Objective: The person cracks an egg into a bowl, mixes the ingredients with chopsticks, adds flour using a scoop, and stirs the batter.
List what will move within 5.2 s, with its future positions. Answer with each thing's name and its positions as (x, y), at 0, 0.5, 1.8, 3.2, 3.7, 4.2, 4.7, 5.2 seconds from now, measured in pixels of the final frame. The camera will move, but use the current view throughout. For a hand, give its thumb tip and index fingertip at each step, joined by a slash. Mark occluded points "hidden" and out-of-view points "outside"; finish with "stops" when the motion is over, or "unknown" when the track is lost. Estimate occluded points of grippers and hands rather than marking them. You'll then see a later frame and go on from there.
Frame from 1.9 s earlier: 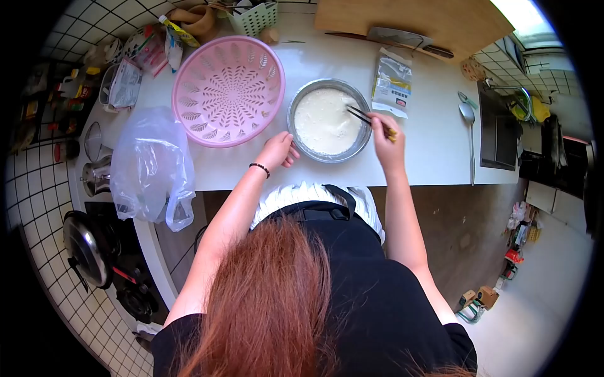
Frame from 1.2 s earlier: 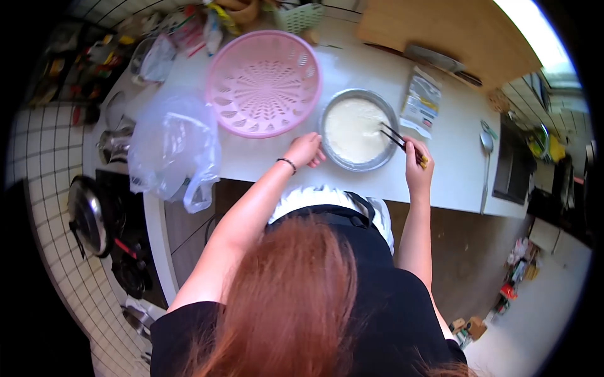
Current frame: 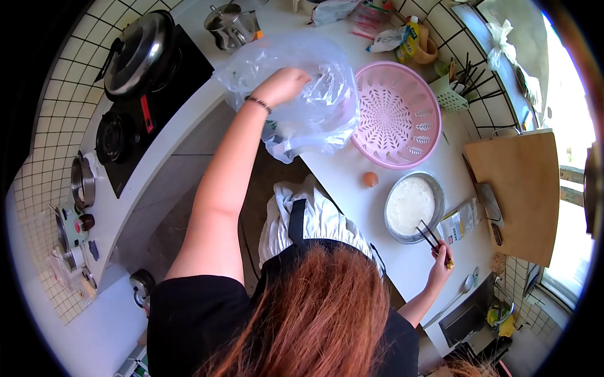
brown egg: hidden hidden hidden (271, 166) (357, 220) (374, 203) (373, 203) (380, 202)
translucent plastic bag: (294, 96) (284, 77) (301, 84) (319, 119) (332, 126) stops
left hand: (307, 77)/(305, 80) (303, 42)/(299, 40) (338, 75)/(336, 70) (267, 160)/(268, 151) (361, 226)/(362, 213) (375, 209)/(377, 193) (374, 211)/(375, 194) (383, 208)/(377, 192)

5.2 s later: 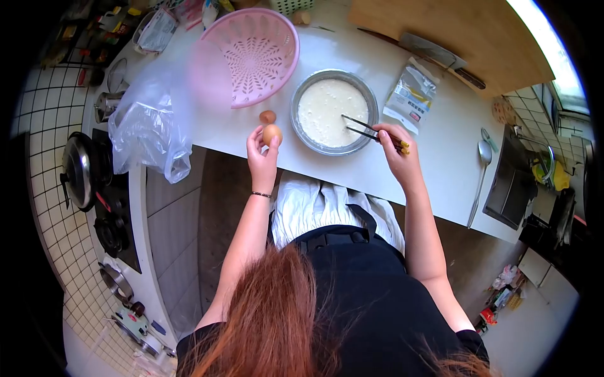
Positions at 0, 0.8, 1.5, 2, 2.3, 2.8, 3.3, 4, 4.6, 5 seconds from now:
pair of black chopsticks: (374, 134) (372, 120) stops
brown egg: (271, 135) (344, 107) (342, 103) (343, 102) (341, 104) (340, 105) (341, 107) (343, 104) stops
left hand: (275, 138)/(264, 128) (335, 92)/(339, 97) (339, 112)/(337, 92) (339, 113)/(341, 91) (340, 113)/(338, 93) (339, 115)/(337, 96) (338, 116)/(337, 96) (340, 113)/(339, 93) stops
right hand: (383, 132)/(378, 130) (351, 123)/(351, 95) (344, 115)/(352, 97) (346, 113)/(351, 96) (344, 118)/(348, 99) (343, 119)/(347, 97) (341, 120)/(348, 99) (343, 117)/(350, 95) stops

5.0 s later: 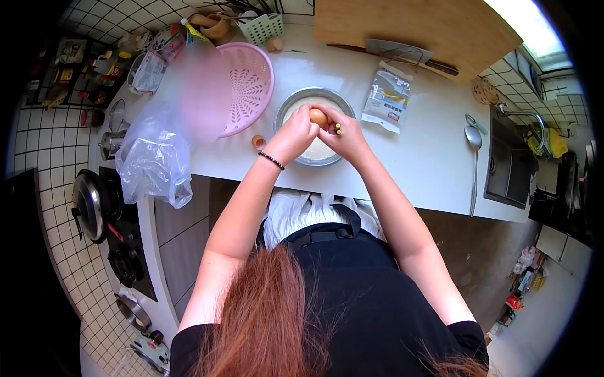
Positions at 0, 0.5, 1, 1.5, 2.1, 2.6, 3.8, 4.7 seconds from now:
brown egg: (317, 117) (318, 117) (320, 117) (319, 116) (323, 115) (315, 120) (243, 155) (247, 147)
left hand: (312, 123)/(312, 112) (311, 119)/(314, 108) (306, 122)/(310, 104) (302, 124)/(307, 107) (289, 124)/(291, 107) (305, 128)/(306, 113) (237, 160)/(240, 155) (243, 149)/(242, 148)
right hand: (317, 126)/(315, 106) (319, 127)/(318, 106) (327, 129)/(318, 108) (331, 126)/(316, 108) (331, 126)/(323, 105) (321, 132)/(323, 110) (363, 118)/(355, 124) (349, 123)/(341, 126)

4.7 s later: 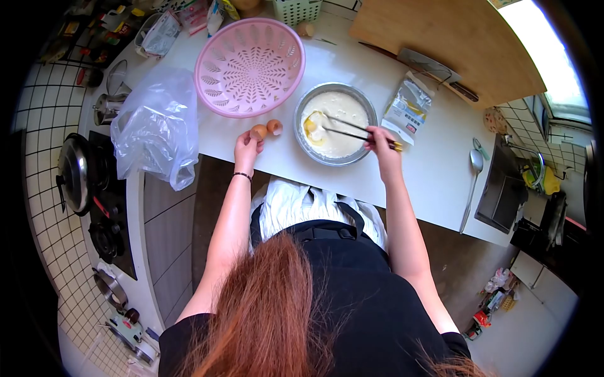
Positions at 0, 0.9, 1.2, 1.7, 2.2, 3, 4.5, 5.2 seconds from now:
left hand: (255, 133)/(253, 132) (266, 142)/(266, 137) (286, 144)/(286, 140) (285, 146)/(286, 140) (283, 147)/(284, 141) (283, 149)/(284, 143) (280, 150)/(283, 144) (289, 151)/(295, 143)

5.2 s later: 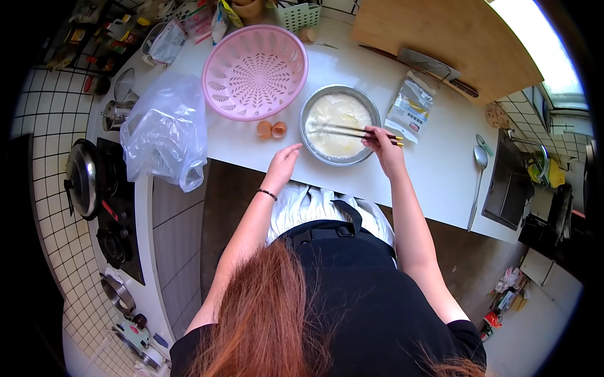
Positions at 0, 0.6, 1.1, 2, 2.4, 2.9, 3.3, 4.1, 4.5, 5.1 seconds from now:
right hand: (379, 128)/(368, 127) (380, 130)/(369, 129) (378, 131)/(368, 130) (376, 133)/(366, 132) (377, 133)/(367, 134) (386, 129)/(375, 127) (379, 133)/(369, 133) (378, 135)/(367, 135) (379, 134)/(369, 133) (398, 130)/(387, 128)

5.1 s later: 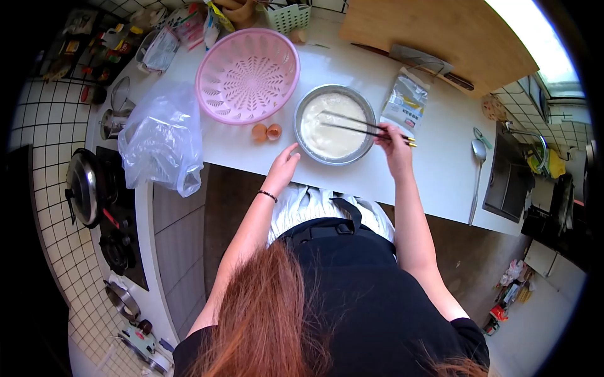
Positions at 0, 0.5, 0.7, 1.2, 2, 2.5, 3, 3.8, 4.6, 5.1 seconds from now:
pair of black chopsticks: (368, 129) (365, 129) (353, 127) (364, 123) (353, 131) (347, 135) stops
left hand: (298, 155)/(298, 143) (294, 155)/(293, 146) (291, 156)/(290, 147) (287, 156)/(286, 147) (281, 149)/(285, 142) (278, 145)/(284, 141) stops
right hand: (392, 126)/(381, 125) (378, 127)/(369, 124) (372, 126)/(362, 124) (391, 129)/(383, 127) (370, 132)/(361, 130) (362, 133)/(354, 131) stops

